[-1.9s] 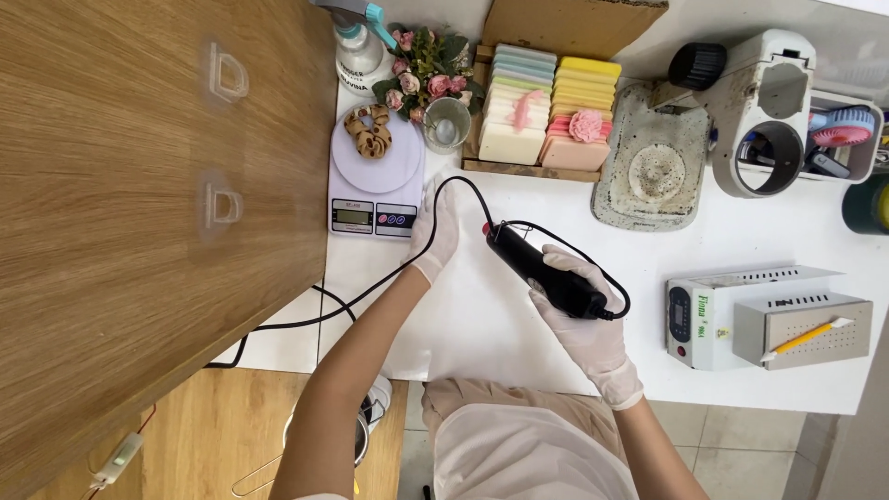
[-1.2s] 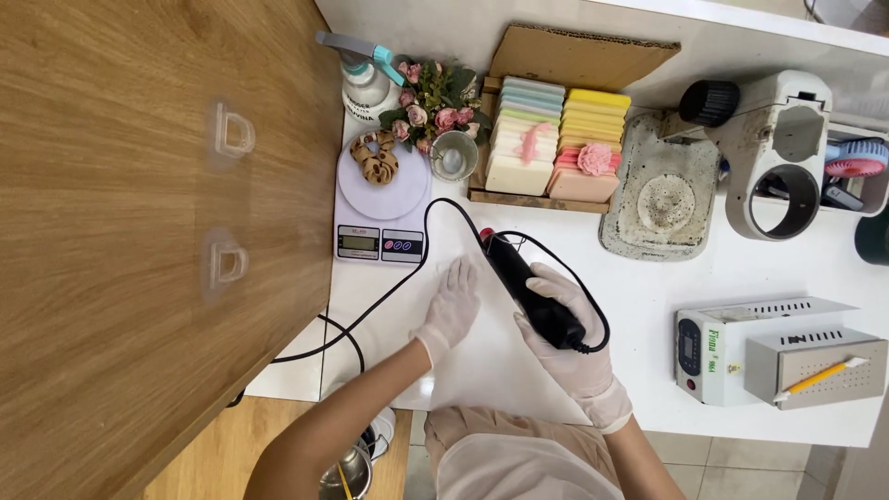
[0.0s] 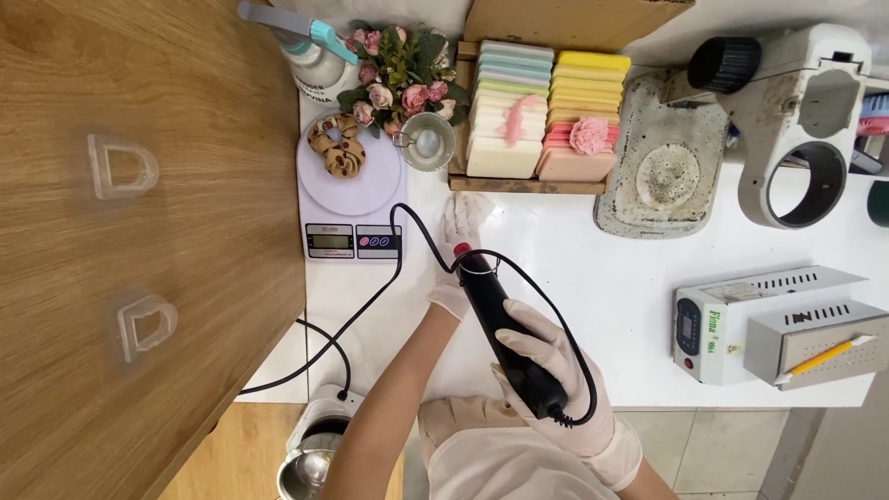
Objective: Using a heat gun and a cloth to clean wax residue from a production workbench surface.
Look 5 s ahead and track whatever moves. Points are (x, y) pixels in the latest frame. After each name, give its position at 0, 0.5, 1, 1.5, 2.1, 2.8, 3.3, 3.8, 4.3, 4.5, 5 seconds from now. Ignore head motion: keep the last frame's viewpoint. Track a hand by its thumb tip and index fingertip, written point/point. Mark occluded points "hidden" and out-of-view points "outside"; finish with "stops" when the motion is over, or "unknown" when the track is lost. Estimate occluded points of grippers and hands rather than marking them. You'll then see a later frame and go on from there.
black heat gun with red nozzle: (508, 336) (549, 329) (504, 321) (553, 329) (579, 355) (660, 359) (677, 366) (664, 318) (637, 264) (633, 263) (604, 318)
white wiping cloth: (469, 211) (531, 240) (543, 303) (498, 272) (441, 233) (551, 222) (532, 295) (517, 222) (506, 275) (507, 274) (494, 276)
left hand: (462, 228)/(458, 194) (523, 256)/(533, 255) (531, 305)/(511, 289) (523, 313)/(540, 294) (449, 257)/(443, 223) (536, 241)/(558, 219) (524, 304)/(541, 283) (499, 246)/(517, 218) (492, 297)/(508, 269) stops
right hand: (498, 369)/(504, 334) (528, 360)/(546, 327) (506, 366)/(496, 332) (538, 359)/(545, 334) (560, 380)/(571, 357) (632, 400)/(655, 374) (645, 403)/(670, 381) (647, 333)/(680, 310) (625, 273)/(646, 251) (617, 270)/(640, 244) (606, 338)/(606, 291)

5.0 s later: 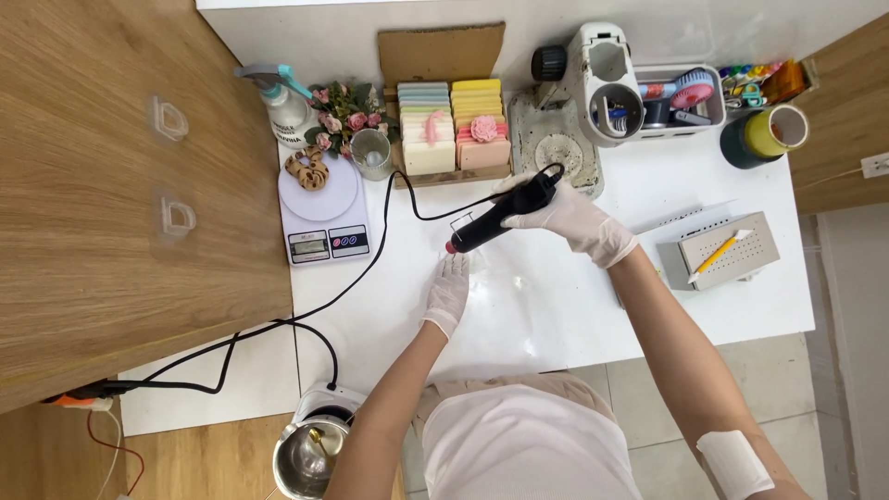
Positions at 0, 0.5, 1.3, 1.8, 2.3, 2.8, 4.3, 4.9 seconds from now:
black heat gun with red nozzle: (503, 214) (527, 209) (509, 187) (545, 174) (561, 180) (560, 175) (568, 190) (588, 188)
white wiping cloth: (456, 265) (462, 261) (465, 265) (445, 225) (412, 229) (480, 205) (503, 256) (493, 213)
left hand: (458, 279)/(463, 253) (456, 281)/(465, 254) (458, 284)/(464, 258) (439, 247)/(439, 219) (413, 242)/(407, 222) (481, 229)/(485, 201) (499, 275)/(512, 251) (498, 237)/(499, 208)
right hand: (508, 228)/(498, 195) (523, 189)/(514, 158) (505, 196)/(508, 166) (539, 186)/(550, 157) (556, 186)/(569, 159) (560, 184)/(572, 157) (563, 205)/(576, 175) (584, 205)/(601, 175)

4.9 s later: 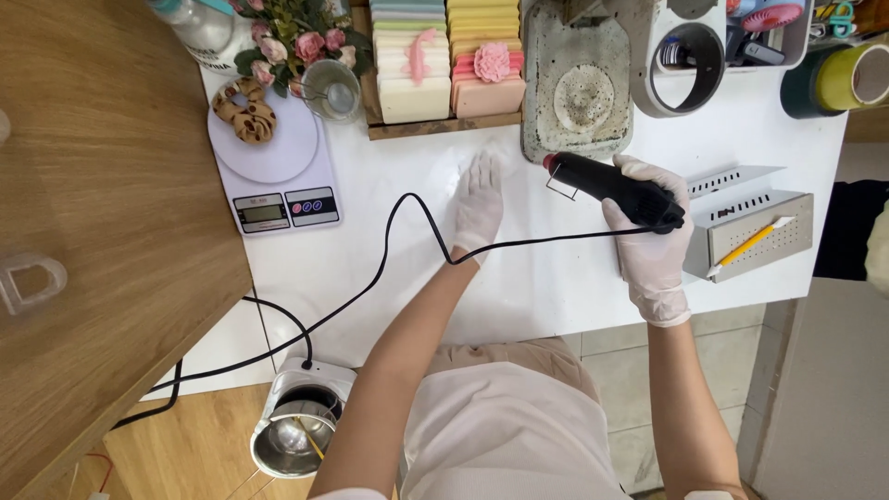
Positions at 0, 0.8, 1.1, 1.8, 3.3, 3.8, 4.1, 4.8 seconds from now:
black heat gun with red nozzle: (613, 189) (617, 212) (565, 196) (528, 197) (615, 246) (614, 252) (617, 253) (621, 256)
white wiping cloth: (486, 167) (501, 152) (473, 203) (470, 208) (507, 148) (521, 203) (500, 157) (529, 200)
left hand: (491, 195)/(495, 161) (496, 182)/(508, 147) (471, 226)/(479, 195) (472, 229)/(476, 196) (499, 169)/(513, 136) (513, 208)/(527, 186) (499, 182)/(507, 150) (517, 229)/(534, 199)
right hand: (603, 209)/(634, 176) (605, 230)/(634, 198) (557, 214)/(577, 183) (518, 220)/(531, 191) (598, 269)/(622, 240) (599, 269)/(624, 243) (598, 273)/(622, 245) (597, 280)/(624, 254)

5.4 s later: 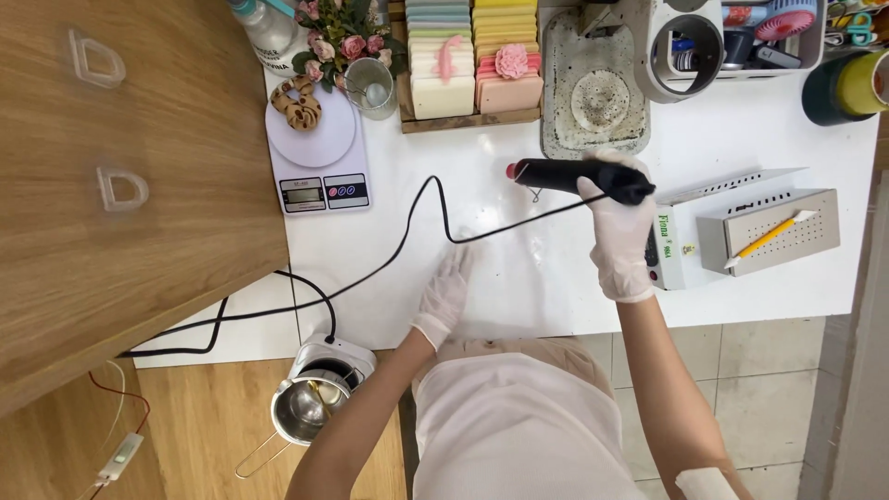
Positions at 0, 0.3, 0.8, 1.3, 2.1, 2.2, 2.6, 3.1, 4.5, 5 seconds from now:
black heat gun with red nozzle: (578, 176) (520, 171) (508, 165) (476, 169) (512, 168) (502, 167) (523, 177) (527, 180) (532, 209) (516, 207)
white wiping cloth: (458, 260) (398, 222) (410, 295) (454, 407) (435, 290) (442, 278) (400, 182) (413, 156) (407, 195) (391, 173)
left hand: (457, 281)/(469, 249) (405, 248)/(398, 209) (410, 315)/(402, 301) (376, 427)/(364, 344) (430, 307)/(435, 289) (431, 295)/(442, 268) (404, 212)/(410, 182) (410, 169)/(408, 142) (412, 210)/(413, 188) (401, 194)/(401, 163)
right hand: (580, 188)/(603, 160) (522, 178)/(541, 153) (510, 165)/(525, 140) (488, 171)/(503, 145) (510, 164)/(525, 143) (509, 159)/(524, 137) (526, 178)/(542, 155) (534, 183)/(552, 162) (532, 221)/(552, 197) (507, 220)/(529, 194)

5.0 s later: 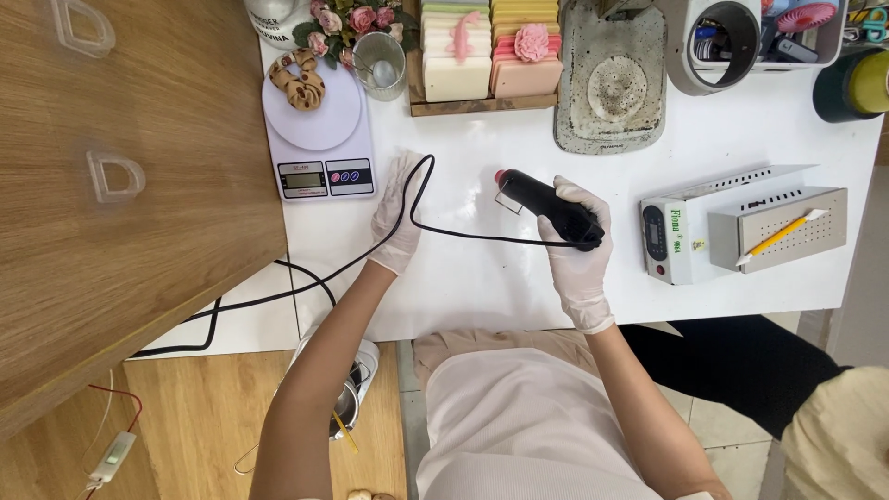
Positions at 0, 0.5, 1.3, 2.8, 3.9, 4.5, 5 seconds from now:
black heat gun with red nozzle: (550, 207) (583, 229) (574, 223) (563, 247) (580, 235) (589, 242) (619, 267)
white wiping cloth: (407, 168) (492, 238) (465, 186) (445, 212) (453, 210) (457, 188) (491, 174)
left hand: (417, 191)/(418, 157) (483, 240)/(500, 216) (453, 203)/(478, 184) (449, 226)/(452, 202) (448, 228)/(456, 203) (463, 210)/(471, 182) (488, 202)/(506, 189)
right hand: (539, 221)/(564, 194) (573, 238)/(604, 215) (562, 238)/(590, 212) (556, 261)/(581, 238) (569, 245)/(597, 224) (577, 254)/(607, 230) (611, 276)/(644, 253)

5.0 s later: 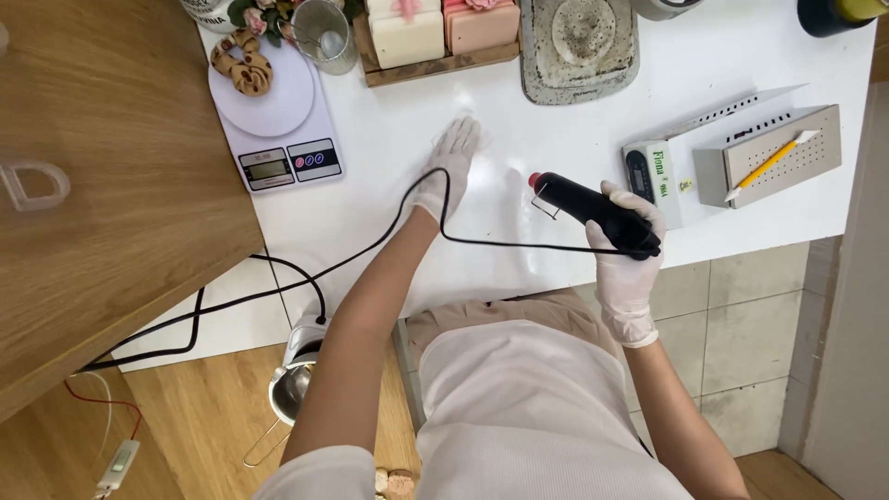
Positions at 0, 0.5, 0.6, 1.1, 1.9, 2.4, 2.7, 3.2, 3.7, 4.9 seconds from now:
black heat gun with red nozzle: (594, 214) (609, 214) (615, 216) (495, 220) (427, 201) (439, 207) (460, 210) (475, 200) (439, 202) (478, 211)
white wiping cloth: (464, 133) (471, 117) (484, 103) (467, 246) (460, 236) (450, 222) (404, 183) (372, 127) (337, 115) (364, 169)
left hand: (464, 164)/(483, 147) (492, 161)/(499, 122) (500, 167)/(506, 132) (464, 263)/(477, 238) (465, 251)/(472, 225) (450, 234)/(457, 208) (414, 192)/(410, 167) (370, 145)/(378, 128) (341, 134)/(349, 117) (375, 192)/(373, 162)
right hand: (587, 225)/(619, 195) (602, 231)/(639, 199) (607, 233)/(644, 202) (494, 233)/(516, 204) (428, 213)/(443, 182) (444, 215)/(460, 187) (465, 212)/(483, 185) (480, 197)/(495, 170) (443, 197)/(457, 167) (487, 213)/(498, 183)

